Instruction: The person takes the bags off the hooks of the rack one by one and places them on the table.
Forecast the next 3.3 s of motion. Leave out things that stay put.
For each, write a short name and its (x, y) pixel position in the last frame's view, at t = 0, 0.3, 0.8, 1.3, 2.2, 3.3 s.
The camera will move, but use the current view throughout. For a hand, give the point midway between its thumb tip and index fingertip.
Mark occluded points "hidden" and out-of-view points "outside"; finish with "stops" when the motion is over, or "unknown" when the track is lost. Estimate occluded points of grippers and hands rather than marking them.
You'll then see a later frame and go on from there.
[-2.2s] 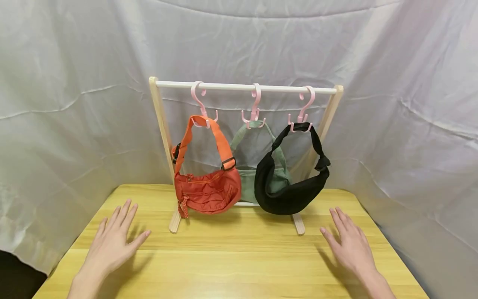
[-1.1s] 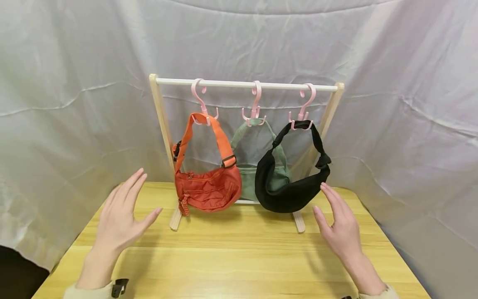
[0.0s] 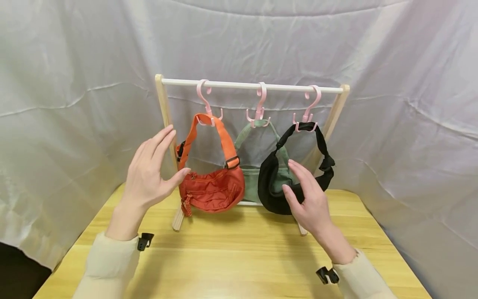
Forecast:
left hand: (183, 149) (187, 139) (190, 121) (197, 105) (207, 92) (206, 89)
right hand: (288, 175) (280, 169) (267, 162) (254, 154) (235, 140) (221, 129)

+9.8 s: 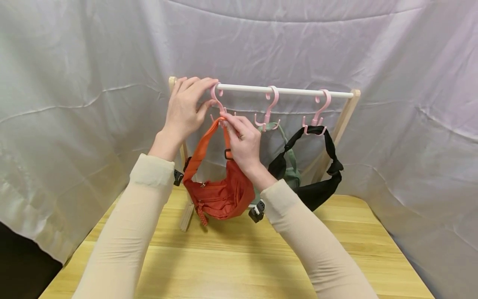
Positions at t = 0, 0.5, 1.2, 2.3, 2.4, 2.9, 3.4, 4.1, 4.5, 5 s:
orange-red waist bag: (222, 196) (220, 199) (225, 204) (229, 209) (229, 209) (230, 209) (230, 212) (232, 214) stops
left hand: (219, 90) (218, 91) (217, 90) (202, 127) (202, 134) (198, 161) (198, 180) (200, 192) (201, 198) (202, 199)
right hand: (223, 117) (224, 122) (229, 131) (237, 136) (238, 137) (240, 139) (243, 141) (246, 144) (247, 145) (250, 147)

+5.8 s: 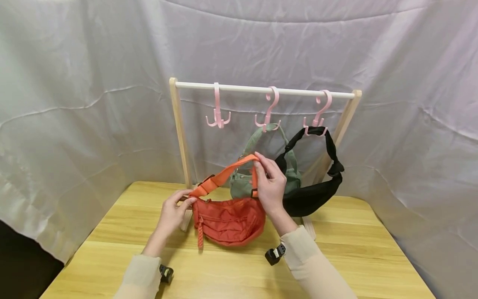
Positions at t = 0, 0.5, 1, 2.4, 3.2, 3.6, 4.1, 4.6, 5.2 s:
orange-red waist bag: (229, 220) (228, 218) (227, 218) (228, 223) (220, 226) (209, 229) (194, 233) (176, 236) (158, 238)
left hand: (196, 196) (194, 192) (192, 191) (190, 194) (179, 194) (166, 195) (151, 199) (134, 199) (117, 199)
right hand: (257, 159) (260, 170) (263, 183) (266, 221) (263, 220) (253, 221) (239, 224) (220, 226) (200, 227)

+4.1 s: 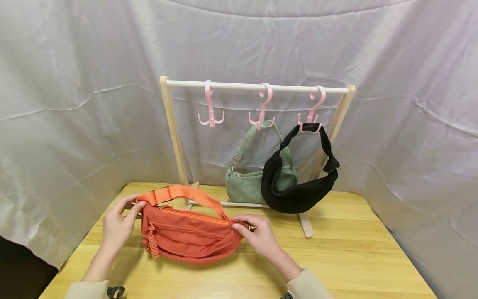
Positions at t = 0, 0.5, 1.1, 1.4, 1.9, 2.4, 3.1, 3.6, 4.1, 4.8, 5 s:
orange-red waist bag: (189, 234) (171, 237) (152, 239) (146, 239) (140, 242) (136, 246) (134, 250) stops
left hand: (145, 200) (128, 201) (111, 201) (107, 201) (105, 202) (102, 211) (101, 221) (100, 221) (105, 213) (123, 206) (128, 204)
right hand: (235, 223) (216, 226) (196, 227) (190, 226) (183, 227) (180, 228) (180, 230) (180, 230) (181, 227) (191, 217) (195, 215)

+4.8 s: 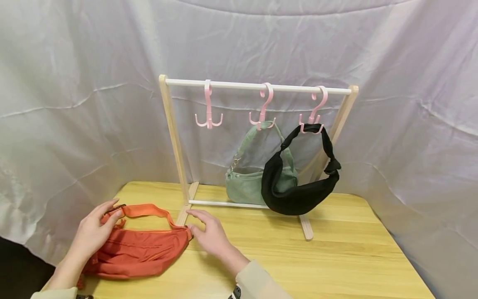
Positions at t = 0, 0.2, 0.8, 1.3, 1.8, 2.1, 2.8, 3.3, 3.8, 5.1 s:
left hand: (122, 205) (126, 204) (135, 204) (146, 204) (166, 204) (180, 203) (205, 189) (218, 175) (230, 156) (264, 104)
right hand: (190, 217) (194, 216) (210, 214) (224, 210) (239, 206) (247, 204) (267, 191) (277, 179) (281, 164) (279, 134)

